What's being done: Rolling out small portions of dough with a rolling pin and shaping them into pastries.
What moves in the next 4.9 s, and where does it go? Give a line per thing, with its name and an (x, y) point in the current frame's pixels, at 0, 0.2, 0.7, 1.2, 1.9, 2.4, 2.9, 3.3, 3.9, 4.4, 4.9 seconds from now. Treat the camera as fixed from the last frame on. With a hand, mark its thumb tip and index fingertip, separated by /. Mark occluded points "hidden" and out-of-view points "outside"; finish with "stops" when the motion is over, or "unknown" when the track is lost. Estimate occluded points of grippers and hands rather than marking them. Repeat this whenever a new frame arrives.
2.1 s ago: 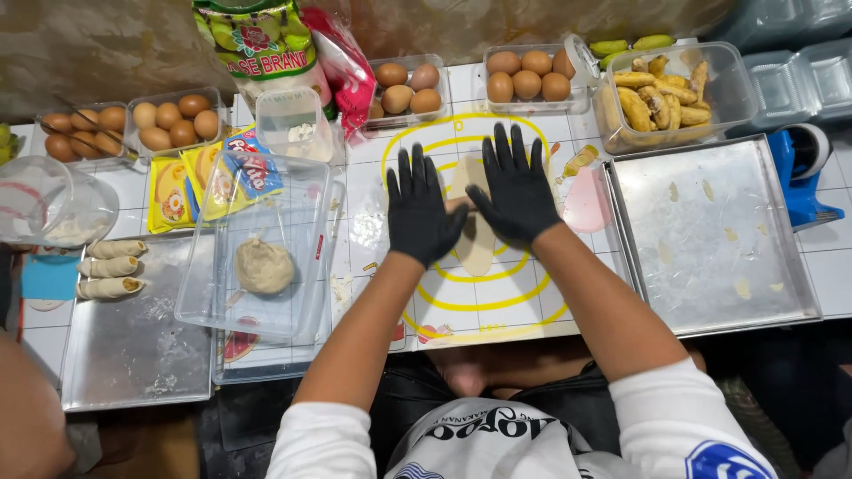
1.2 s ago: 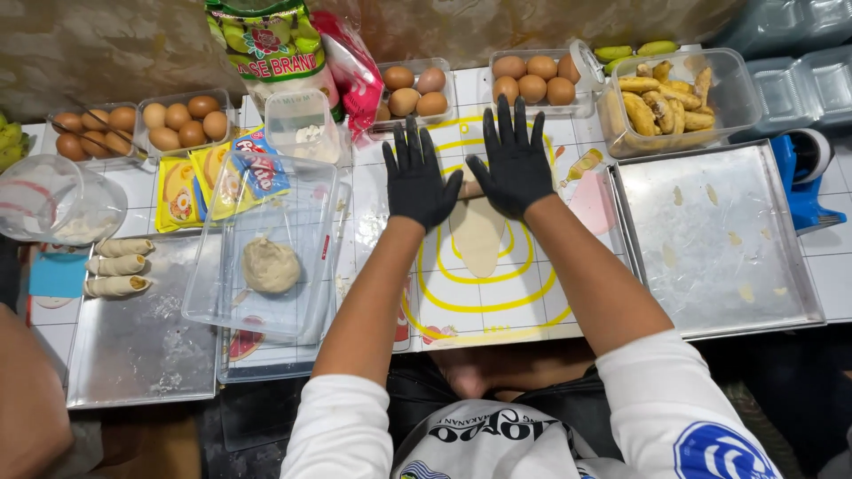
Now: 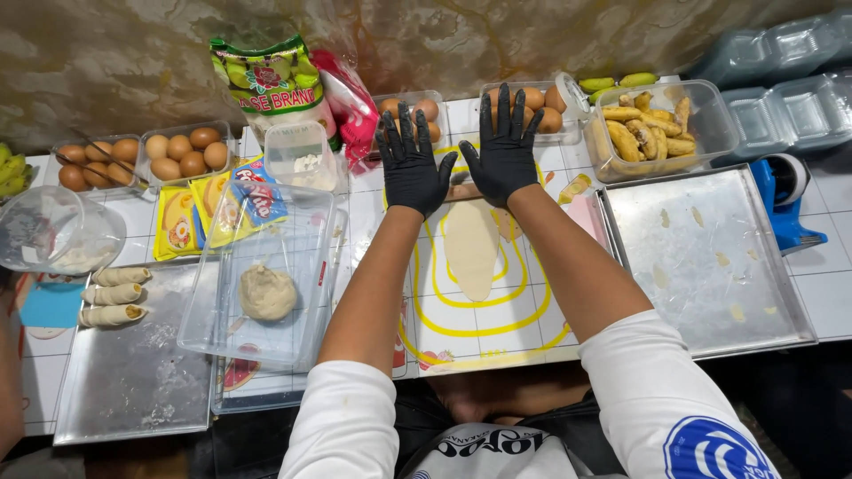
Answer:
wooden rolling pin: (462, 192) (462, 188) (463, 188) (462, 174) (466, 161) stops
pink dough scraper: (586, 221) (586, 221) (586, 221) (586, 221) (586, 221) (586, 221) (555, 214) (547, 215) (504, 220) (519, 194) (483, 185)
left hand: (455, 150)/(417, 111) (453, 148)/(422, 107) (445, 146)/(418, 112) (500, 240)/(477, 200) (495, 232)/(469, 189) (474, 224)/(456, 188) (474, 224)/(456, 187) (473, 225)/(456, 187) (480, 217)/(486, 208) (450, 202)/(448, 187) (461, 212)/(458, 181)
right hand: (460, 143)/(485, 94) (460, 138)/(482, 91) (477, 187)/(485, 179) (477, 153)/(479, 152) (532, 178)/(535, 158) (535, 249)/(542, 221) (534, 245)/(570, 211) (547, 231)/(563, 197) (549, 212)/(512, 200) (537, 200)/(557, 162) (499, 189)/(503, 161)

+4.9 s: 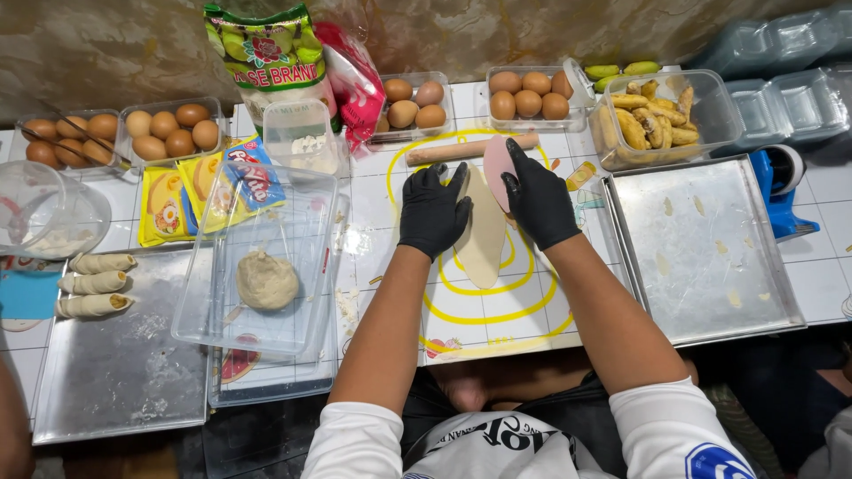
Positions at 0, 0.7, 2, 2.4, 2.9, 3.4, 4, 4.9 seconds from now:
pink dough scraper: (501, 172) (488, 166) (483, 169) (486, 175) (492, 185) (492, 203) (497, 221) (540, 262)
right hand: (507, 176)/(512, 148) (496, 175)/(501, 141) (485, 186)/(494, 146) (489, 194)/(497, 153) (489, 207)/(499, 170) (493, 226)/(499, 222) (497, 246)/(505, 248) (555, 273)/(552, 230)

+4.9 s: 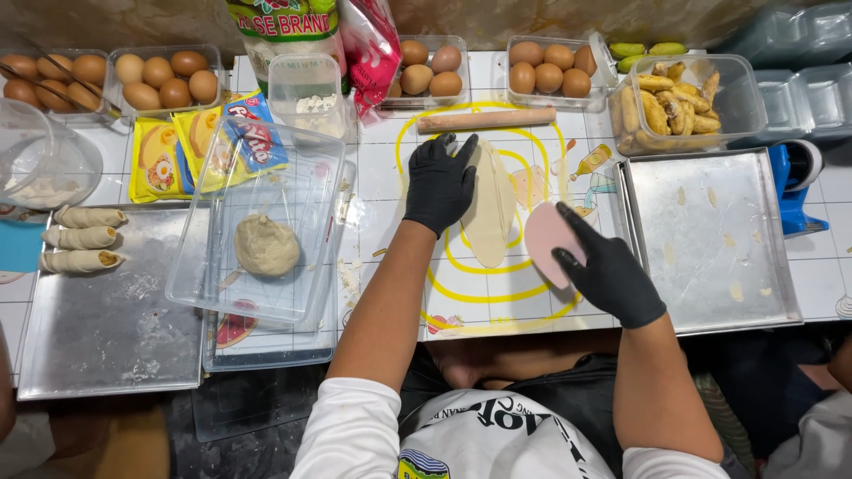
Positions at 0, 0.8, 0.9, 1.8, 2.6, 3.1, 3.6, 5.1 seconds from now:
pink dough scraper: (551, 242) (486, 144) (482, 143) (475, 150) (476, 169) (479, 194) (486, 233) (561, 191)
left hand: (471, 168)/(475, 138) (434, 196)/(427, 168) (434, 196)/(427, 168) (434, 195)/(426, 167) (435, 196)/(425, 168) (434, 196)/(425, 166) (434, 195)/(425, 166) (468, 193)/(466, 174)
right hand: (565, 254)/(565, 210) (487, 157)/(499, 111) (483, 156)/(495, 110) (471, 172)/(479, 153) (478, 197)/(484, 174) (490, 232)/(484, 196) (499, 258)/(501, 217) (569, 199)/(587, 168)

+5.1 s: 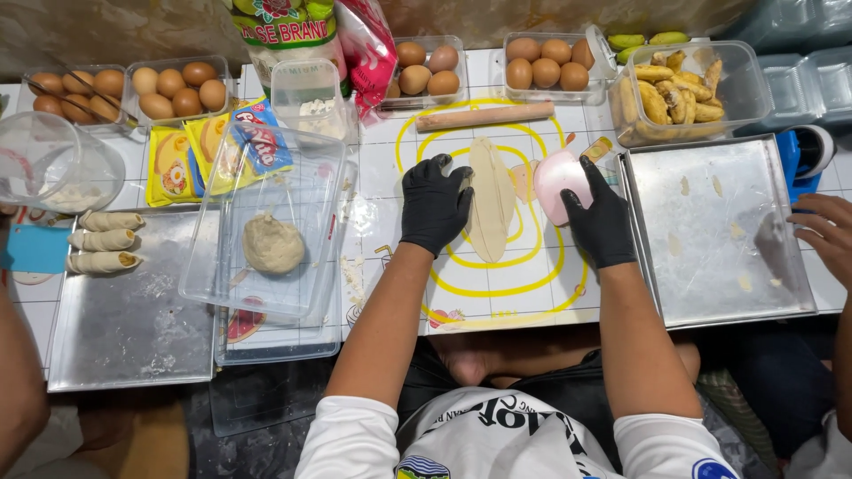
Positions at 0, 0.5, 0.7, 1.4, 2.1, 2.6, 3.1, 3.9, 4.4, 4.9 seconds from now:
dough trimming: hidden hidden hidden (470, 202) (470, 217) (466, 217) (469, 228) (475, 246) (472, 242) (483, 261)
left hand: (468, 190)/(466, 171) (464, 180)/(462, 176) (466, 186)/(464, 184) (466, 211)/(467, 195) (474, 222)/(473, 209) (465, 227)/(465, 211) (469, 234)/(469, 224) (480, 256)/(475, 242) (481, 258)/(478, 231) (483, 270)/(480, 255)
right hand: (569, 193)/(586, 162) (566, 193)/(588, 162) (568, 193)/(587, 162) (566, 194)/(584, 163) (564, 194)/(583, 164) (565, 192)/(583, 163) (565, 192)/(583, 163) (565, 193)/(582, 164) (565, 194)/(583, 166) (558, 191)/(564, 164)

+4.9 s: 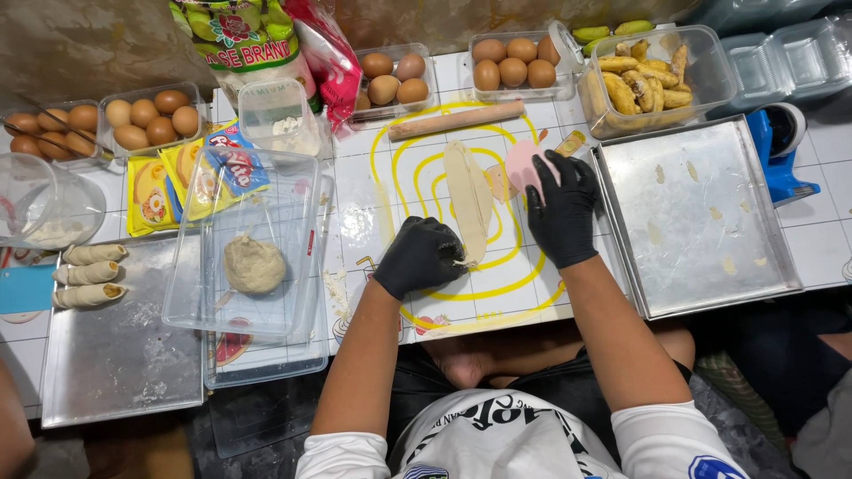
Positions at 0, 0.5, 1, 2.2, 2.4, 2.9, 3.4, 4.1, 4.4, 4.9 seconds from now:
dough trimming: (462, 262) (439, 225) (437, 215) (439, 152) stops
left hand: (463, 271)/(459, 257) (442, 234)/(447, 210) (442, 223)/(444, 202) (442, 153)/(435, 143) stops
right hand: (531, 186)/(535, 159) (477, 163)/(470, 147) (473, 163)/(471, 155) (476, 156)/(472, 145) (469, 157)/(468, 150) (481, 142)/(480, 141) (484, 174)/(473, 168) (478, 187)/(474, 175) (480, 192)/(477, 178) (483, 200)/(478, 190)

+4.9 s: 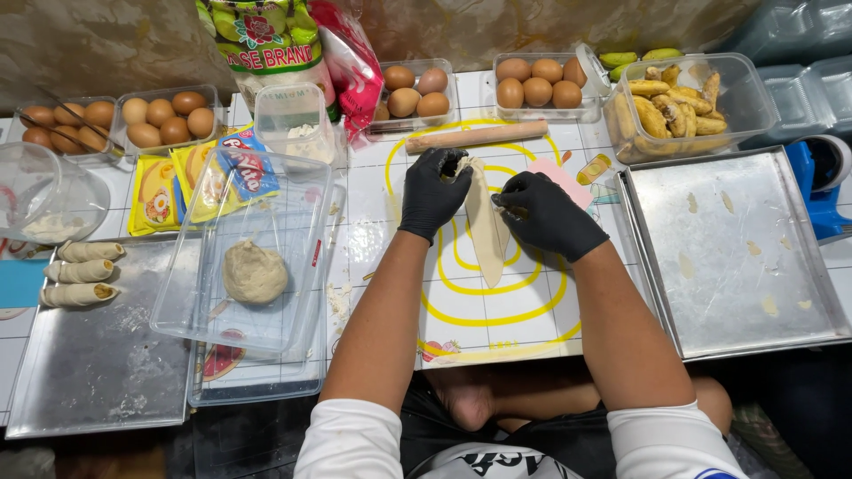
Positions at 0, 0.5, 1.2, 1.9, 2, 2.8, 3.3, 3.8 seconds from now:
dough trimming: (463, 165) (462, 165) (462, 164) (482, 170) (490, 174) hidden hidden hidden
thin dough trimming: (502, 209) (502, 223) (508, 240) (526, 188) (519, 187) hidden hidden hidden
left hand: (469, 168)/(463, 154) (468, 168)/(462, 154) (467, 168)/(462, 154) (487, 169)/(487, 155) (487, 169)/(492, 156) (454, 156)/(461, 142) (414, 145)/(430, 148) (387, 140)/(415, 183)
right hand: (506, 217)/(502, 207) (506, 224)/(504, 216) (513, 246)/(509, 231) (522, 165)/(524, 160) (523, 159)/(523, 151) (548, 149)/(561, 117) (545, 147)/(551, 119) (539, 151)/(547, 120)

